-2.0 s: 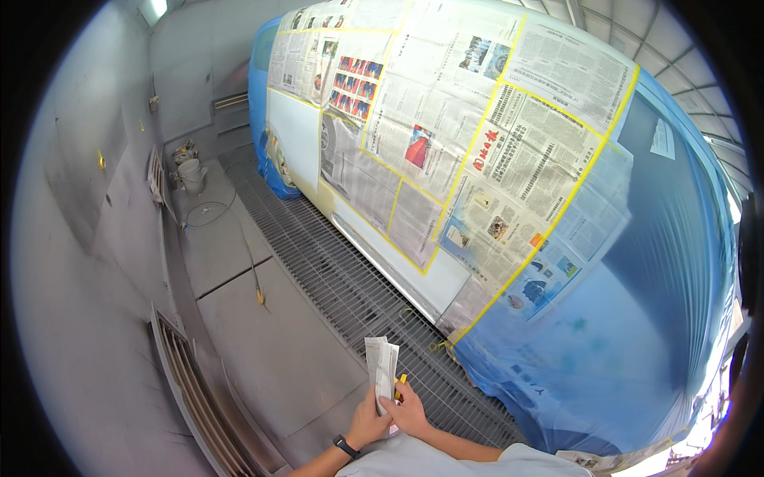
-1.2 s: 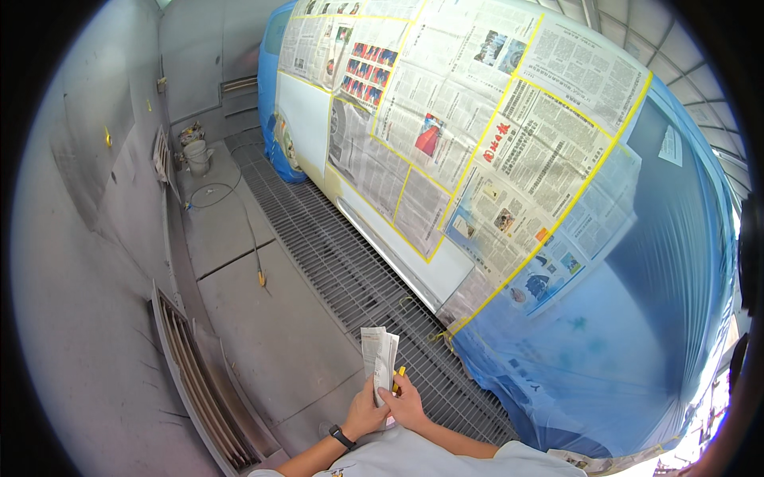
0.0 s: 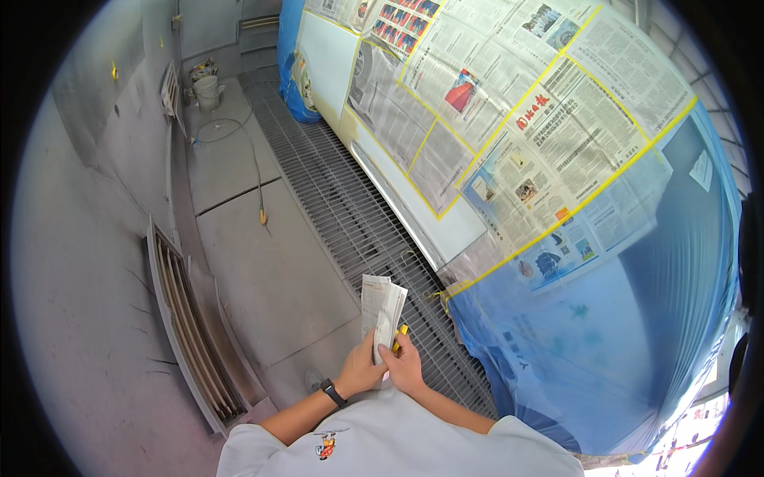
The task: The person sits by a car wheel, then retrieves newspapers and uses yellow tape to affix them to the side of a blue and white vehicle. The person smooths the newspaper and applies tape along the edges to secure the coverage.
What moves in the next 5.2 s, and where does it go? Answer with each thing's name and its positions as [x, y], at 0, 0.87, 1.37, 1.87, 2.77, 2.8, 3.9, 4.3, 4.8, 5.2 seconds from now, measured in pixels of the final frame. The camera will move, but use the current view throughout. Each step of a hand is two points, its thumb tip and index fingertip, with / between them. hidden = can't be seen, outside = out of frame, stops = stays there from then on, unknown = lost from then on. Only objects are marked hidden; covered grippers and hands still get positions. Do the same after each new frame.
folded newspaper bundle: [382, 315] [392, 321] [390, 324] [392, 325] [393, 323] [393, 323] [394, 325] stops
yellow masking tape roll: [398, 342] [404, 342] [402, 345] [403, 347] [402, 345] [401, 345] [403, 347] [407, 351] stops
left hand: [389, 358]/[381, 327] [396, 363]/[385, 330] [393, 366]/[385, 334] [398, 364]/[388, 334] [394, 363]/[387, 332] [394, 363]/[387, 332] [397, 366]/[390, 337] stops
right hand: [380, 348]/[383, 335] [389, 348]/[401, 325] stops

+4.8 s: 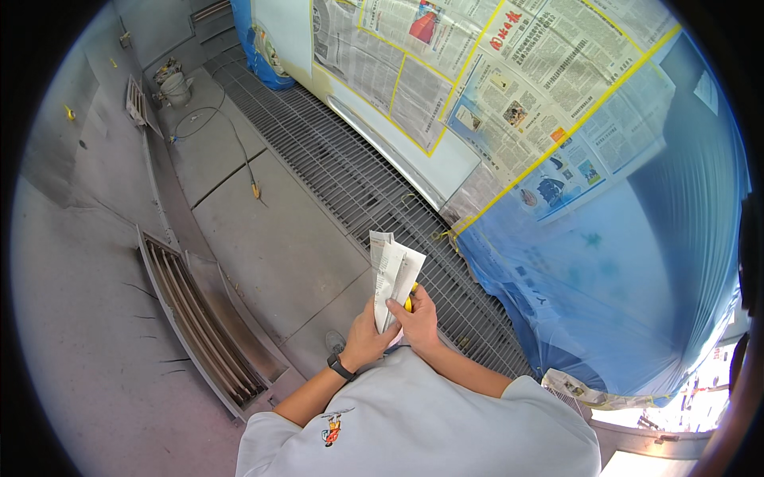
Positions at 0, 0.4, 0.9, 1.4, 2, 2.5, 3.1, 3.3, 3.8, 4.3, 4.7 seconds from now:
folded newspaper bundle: [393, 278] [393, 276] [392, 274] [390, 272] [395, 268] [392, 270] [397, 267] [392, 266] [389, 272] [381, 271] [380, 269]
yellow masking tape roll: [408, 304] [408, 302] [407, 300] [405, 298] [410, 291] [406, 292] [408, 288] [405, 286] [402, 293] [397, 294] [395, 291]
right hand: [389, 301]/[397, 283] [388, 300]/[396, 280] [385, 298]/[393, 279] [385, 297]/[392, 279] [388, 290]/[396, 277] [386, 291]/[395, 280] [392, 287]/[402, 272] [389, 284]/[394, 273] [385, 293]/[389, 281] stops

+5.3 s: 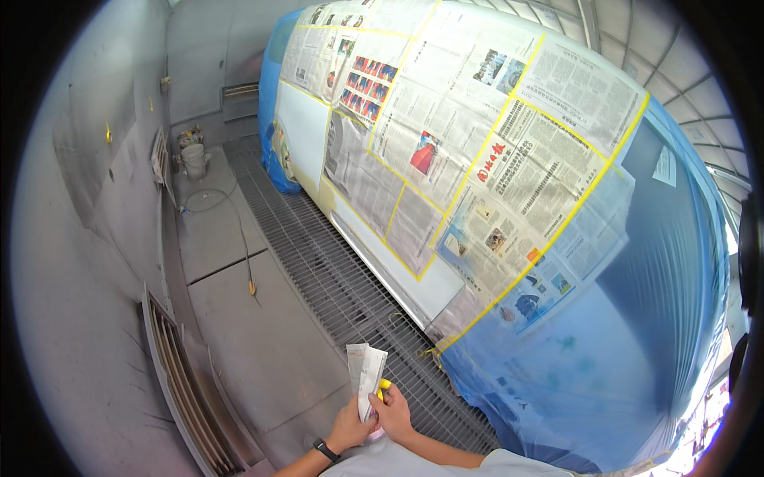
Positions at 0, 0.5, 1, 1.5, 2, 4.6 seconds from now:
folded newspaper bundle: [366, 377] [365, 378] [303, 400] [186, 423] [190, 431] hidden
yellow masking tape roll: [380, 395] [377, 396] [366, 392] [370, 397] [370, 403] [363, 287]
left hand: [377, 415]/[368, 393] [368, 415]/[363, 395] [277, 407]/[278, 393] [158, 436]/[143, 410] [186, 433]/[172, 426] unknown
right hand: [370, 397]/[373, 386] [365, 399]/[368, 388] [358, 393]/[359, 383] [362, 400]/[359, 386] [364, 408]/[362, 395] [360, 282]/[357, 286]

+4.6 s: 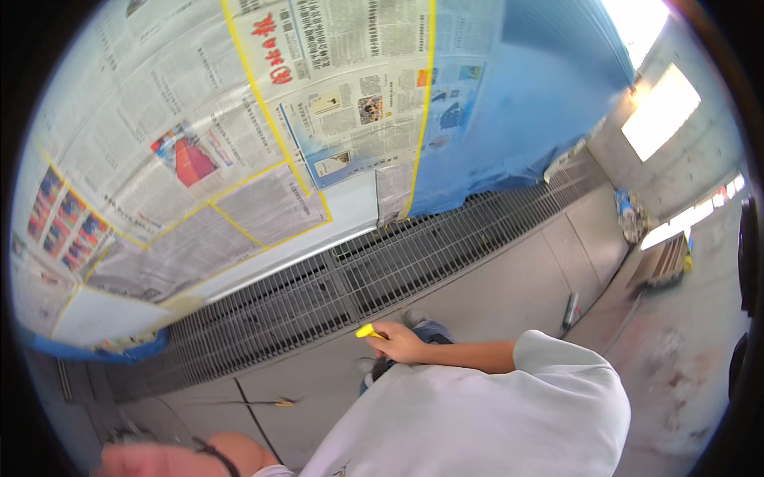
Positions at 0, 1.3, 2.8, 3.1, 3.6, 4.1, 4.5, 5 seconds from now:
yellow masking tape roll: [375, 335] [419, 283] [418, 285] [418, 277] [415, 269] [424, 272] stops
right hand: [370, 340]/[370, 341] [415, 283]/[413, 285] [415, 280]/[412, 283] [414, 272]/[411, 274] [411, 266]/[409, 267] [420, 267]/[417, 269] stops

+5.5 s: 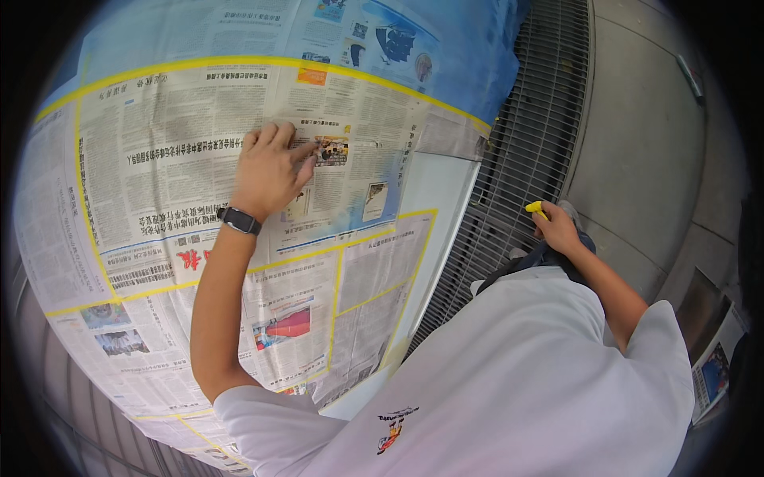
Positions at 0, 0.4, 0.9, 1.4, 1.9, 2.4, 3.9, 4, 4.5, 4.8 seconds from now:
yellow masking tape roll: [542, 213] [542, 213] [530, 208] [515, 203] [514, 191] [516, 181] hidden hidden hidden hidden
left hand: [311, 159]/[315, 144] [256, 164]/[261, 149] [179, 179]/[186, 158] [127, 191]/[133, 174] [71, 209]/[80, 196] [86, 208]/[62, 215] [102, 222]/[52, 275] [102, 225]/[53, 277] [108, 234]/[57, 287] [102, 231]/[53, 283]
right hand: [535, 214]/[535, 217] [534, 213]/[535, 217] [523, 211]/[524, 212] [508, 205]/[508, 206] [509, 197]/[512, 201] [511, 187]/[515, 190] [498, 146]/[509, 151] [501, 143]/[512, 149] [508, 142]/[517, 147] [521, 148]/[525, 149]

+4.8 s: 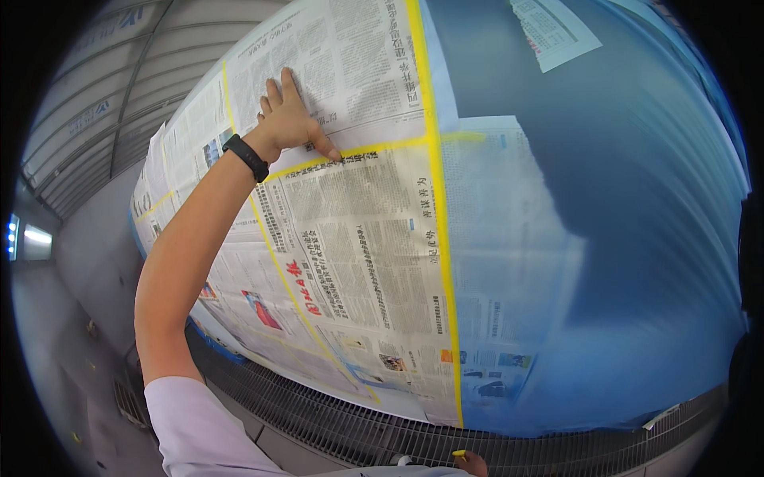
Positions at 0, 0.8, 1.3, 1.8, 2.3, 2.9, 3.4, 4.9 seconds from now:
left hand: [333, 153]/[280, 74] [367, 213]/[363, 171] [374, 212]/[369, 167] [373, 207]/[368, 162] [373, 215]/[370, 167] [373, 216]/[369, 169] [367, 219]/[364, 175] [302, 27]/[303, 19]
right hand: [455, 459]/[456, 461] [375, 134]/[389, 68] [390, 136]/[409, 62] [382, 103]/[393, 26] [381, 52]/outside [359, 6]/outside outside [336, 2]/outside

